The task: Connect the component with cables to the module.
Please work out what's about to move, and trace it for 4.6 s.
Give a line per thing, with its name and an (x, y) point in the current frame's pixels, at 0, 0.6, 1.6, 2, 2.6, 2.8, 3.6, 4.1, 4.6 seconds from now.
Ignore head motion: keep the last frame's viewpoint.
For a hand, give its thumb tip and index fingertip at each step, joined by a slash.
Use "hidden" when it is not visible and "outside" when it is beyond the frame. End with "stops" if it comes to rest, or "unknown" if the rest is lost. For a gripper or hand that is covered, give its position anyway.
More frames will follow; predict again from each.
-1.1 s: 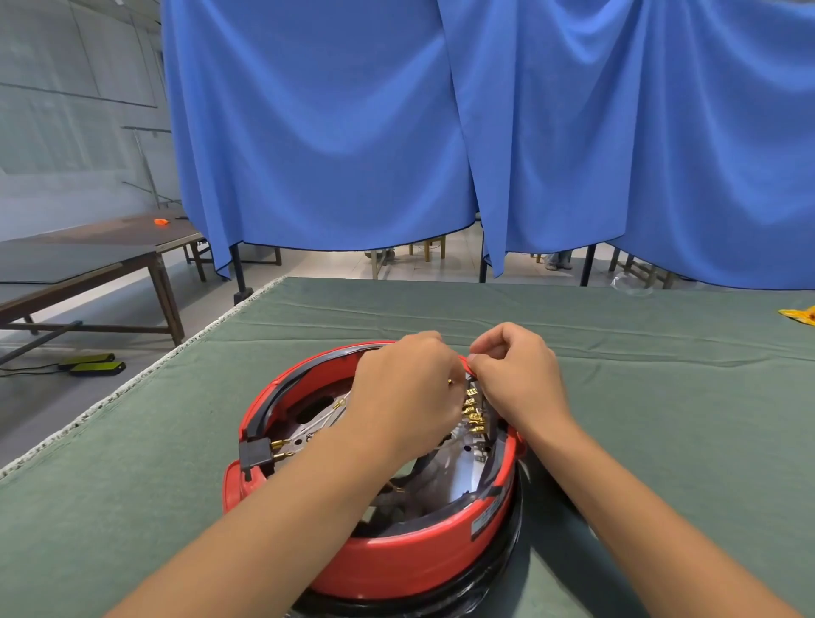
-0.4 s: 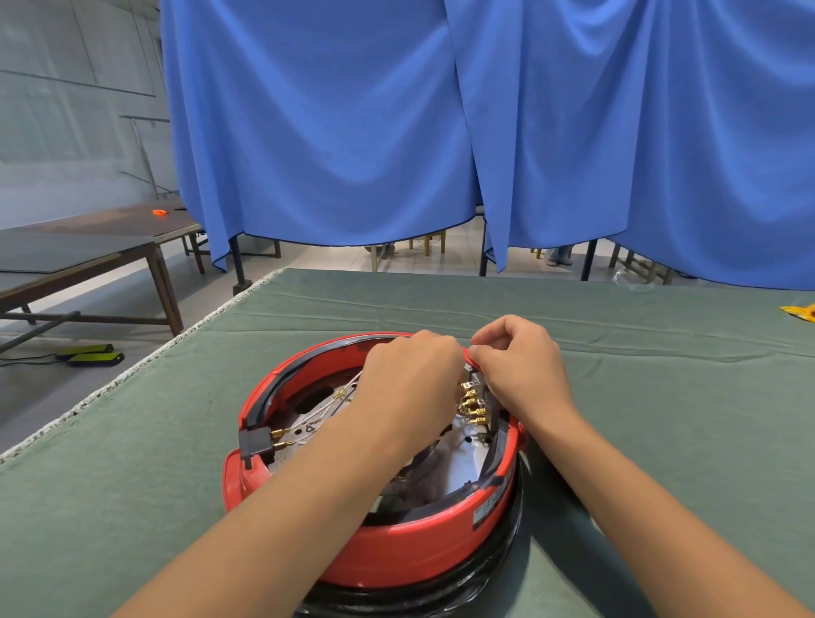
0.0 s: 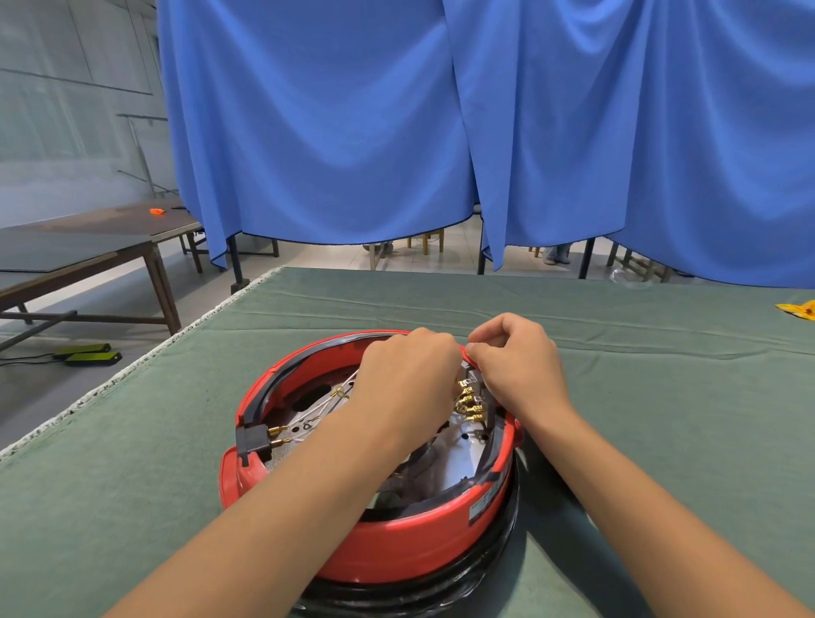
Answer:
left hand: (451, 368)/(445, 368) (455, 365)/(446, 363) (456, 362)/(451, 370) (461, 364)/(455, 375) (456, 363)/(447, 378) (442, 350)/(436, 362) (447, 346)/(448, 356) (488, 395)/(477, 394) (477, 391)/(466, 395)
right hand: (471, 344)/(469, 342) (471, 342)/(470, 343) (473, 342)/(475, 346) (468, 364)/(483, 375) (486, 359)/(491, 361) (482, 354)/(481, 368) (483, 359)/(474, 375) (474, 376)/(478, 382) (470, 372)/(473, 375)

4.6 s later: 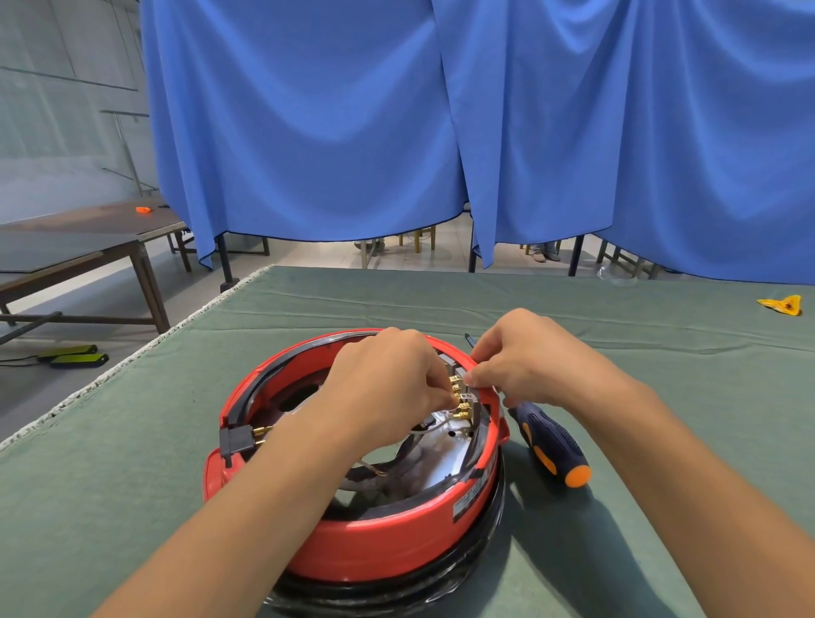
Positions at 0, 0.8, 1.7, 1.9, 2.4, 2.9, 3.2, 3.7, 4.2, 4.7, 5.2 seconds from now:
red and black round appliance base with wires: (360, 461) (360, 464) (358, 464) (358, 464) (357, 466) (357, 466) (357, 464) (358, 464) (360, 453) (410, 379) (418, 344)
left hand: (463, 388)/(452, 393) (455, 388)/(448, 400) (456, 381)/(458, 385) (458, 382)/(459, 386) (465, 384)/(470, 381) (445, 363)/(440, 376) (457, 368)/(449, 379) (441, 371)/(438, 387) (364, 325)/(379, 340) (401, 344)/(388, 391) (371, 351)/(378, 332)
right hand: (456, 370)/(460, 372) (460, 371)/(462, 374) (465, 368)/(499, 397) (468, 370)/(497, 397) (477, 372)/(500, 397) (484, 363)/(500, 394) (478, 358)/(490, 390) (465, 358)/(489, 383) (467, 371)/(489, 406) (484, 338)/(510, 379) (459, 336)/(490, 331)

